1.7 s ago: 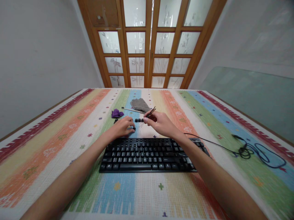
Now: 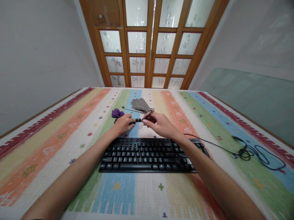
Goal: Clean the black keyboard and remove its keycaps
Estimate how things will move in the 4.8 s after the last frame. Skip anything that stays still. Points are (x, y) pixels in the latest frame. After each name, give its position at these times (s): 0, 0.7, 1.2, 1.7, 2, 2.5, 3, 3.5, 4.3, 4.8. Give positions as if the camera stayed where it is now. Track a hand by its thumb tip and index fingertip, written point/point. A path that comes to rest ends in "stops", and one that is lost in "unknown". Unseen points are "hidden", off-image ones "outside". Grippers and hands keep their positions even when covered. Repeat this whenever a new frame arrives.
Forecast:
wire keycap puller: (148, 116) (148, 116) (147, 116) (147, 116) (148, 116) (149, 132) (152, 134) (139, 135) (142, 126) (145, 128)
left hand: (134, 125)/(135, 123) (134, 124)/(136, 124) (135, 124)/(135, 124) (134, 124)/(136, 124) (132, 124)/(135, 122) (134, 139)/(134, 138) (134, 143)/(134, 143) (135, 147)/(134, 146) (136, 148)/(135, 148) (138, 147)/(139, 143)
right hand: (143, 121)/(143, 122) (142, 122)/(142, 123) (142, 123)/(142, 123) (142, 123)/(142, 124) (143, 123)/(142, 124) (143, 140)/(143, 139) (143, 141)/(144, 140) (135, 144)/(138, 143) (139, 134)/(140, 137) (141, 134)/(140, 136)

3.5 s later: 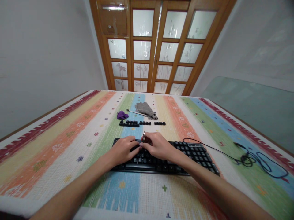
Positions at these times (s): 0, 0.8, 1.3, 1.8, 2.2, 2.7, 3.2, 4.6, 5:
wire keycap puller: (144, 137) (147, 129) (150, 130) (151, 131) (153, 130) (154, 128) (158, 121) stops
black keycap: hidden hidden (145, 141) (145, 142) (144, 142) (143, 141) (142, 125) stops
left hand: (140, 148)/(139, 148) (141, 149)/(140, 149) (143, 148)/(143, 144) (145, 149)/(143, 146) (144, 146)/(142, 143) (142, 142)/(142, 140) (141, 127)/(139, 126) stops
right hand: (141, 145)/(142, 144) (143, 135)/(144, 138) (146, 136)/(145, 137) (148, 138)/(145, 137) (149, 138)/(146, 137) (149, 134)/(148, 135) (152, 125)/(152, 125) stops

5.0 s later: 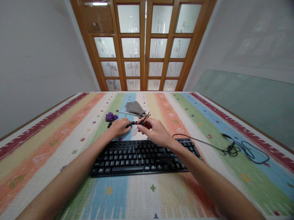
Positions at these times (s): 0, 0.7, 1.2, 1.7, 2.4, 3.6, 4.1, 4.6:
wire keycap puller: (144, 120) (143, 121) (143, 122) (142, 122) (144, 133) (138, 131) (138, 130) (140, 127)
left hand: (130, 127)/(130, 126) (130, 127)/(129, 127) (130, 127)/(129, 126) (129, 127)/(129, 126) (130, 143)/(130, 143) (132, 148)/(132, 150) (132, 148)/(132, 151) (133, 148)/(134, 144)
right hand: (137, 127)/(137, 126) (137, 128)/(137, 127) (137, 128)/(136, 127) (136, 128)/(136, 128) (139, 140)/(137, 139) (134, 138)/(135, 141) (135, 137)/(136, 139) (137, 134)/(137, 136)

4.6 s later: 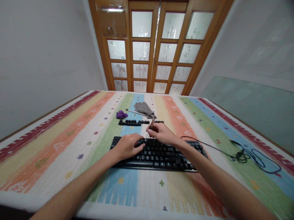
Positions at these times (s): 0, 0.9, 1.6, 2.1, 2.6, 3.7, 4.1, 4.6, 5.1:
wire keycap puller: (152, 125) (156, 130) (160, 121) (160, 121) (160, 122) (159, 123) (159, 124) (163, 125) (160, 132)
black keycap: (146, 140) (148, 142) (143, 129) (143, 129) (142, 126) stops
left hand: (143, 145)/(143, 142) (147, 147)/(147, 143) (143, 133)/(143, 131) (142, 131)/(142, 130) (142, 127)/(141, 128) (144, 124)/(141, 126) (143, 125)/(141, 125) (144, 141)/(142, 141) (145, 149)/(145, 146)
right hand: (148, 131)/(148, 134) (152, 138)/(150, 139) (154, 128)/(153, 129) (155, 128)/(154, 128) (155, 129)/(154, 129) (154, 131)/(153, 131) (154, 131)/(153, 131) (158, 131)/(157, 130) (154, 137)/(154, 139)

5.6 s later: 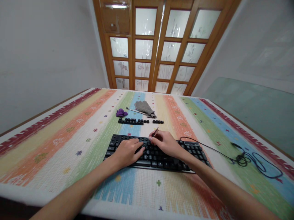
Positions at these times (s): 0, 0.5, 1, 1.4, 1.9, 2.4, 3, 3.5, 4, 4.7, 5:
wire keycap puller: (155, 133) (149, 129) (154, 127) (161, 127) (167, 135) (169, 136) (170, 136) stops
black keycap: hidden hidden (153, 139) (155, 140) (158, 141) (155, 144) (145, 128) (145, 124) stops
left hand: (143, 148)/(143, 147) (143, 148)/(143, 146) (143, 147)/(143, 145) (146, 143)/(146, 138) (157, 150)/(159, 138) (155, 148)/(154, 144) (144, 130)/(146, 130) (145, 127)/(146, 126) (145, 125)/(146, 125) (145, 125)/(147, 124) (142, 128)/(143, 126)
right hand: (149, 138)/(150, 140) (145, 133)/(147, 137) (149, 129)/(150, 135) (155, 130)/(154, 134) (162, 139)/(158, 139) (164, 140)/(160, 140) (165, 139)/(161, 140) (165, 140)/(162, 141) stops

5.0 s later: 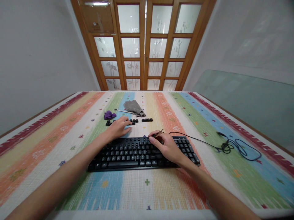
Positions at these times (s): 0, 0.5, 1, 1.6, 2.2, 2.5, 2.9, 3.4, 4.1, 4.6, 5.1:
wire keycap puller: (157, 134) (154, 134) (141, 134) (145, 125) (153, 128) (154, 130) stops
black keycap: hidden hidden hidden (145, 139) (145, 138) (145, 141) (141, 140) (137, 128) (137, 125) stops
left hand: (131, 128)/(132, 127) (136, 150)/(137, 145) (136, 152)/(138, 144) (135, 151)/(137, 146) (145, 149)/(146, 138) (145, 148)/(146, 140) (140, 142)/(141, 140) (137, 130)/(137, 130) (137, 127)/(138, 126) (137, 125)/(138, 126) (137, 124)/(137, 124)
right hand: (150, 138)/(149, 141) (146, 137)/(146, 139) (137, 139)/(138, 141) (141, 129)/(143, 135) (147, 133)/(145, 134) (149, 134)/(148, 138) (150, 134)/(149, 136) (150, 134)/(149, 137) (149, 136)/(148, 138) stops

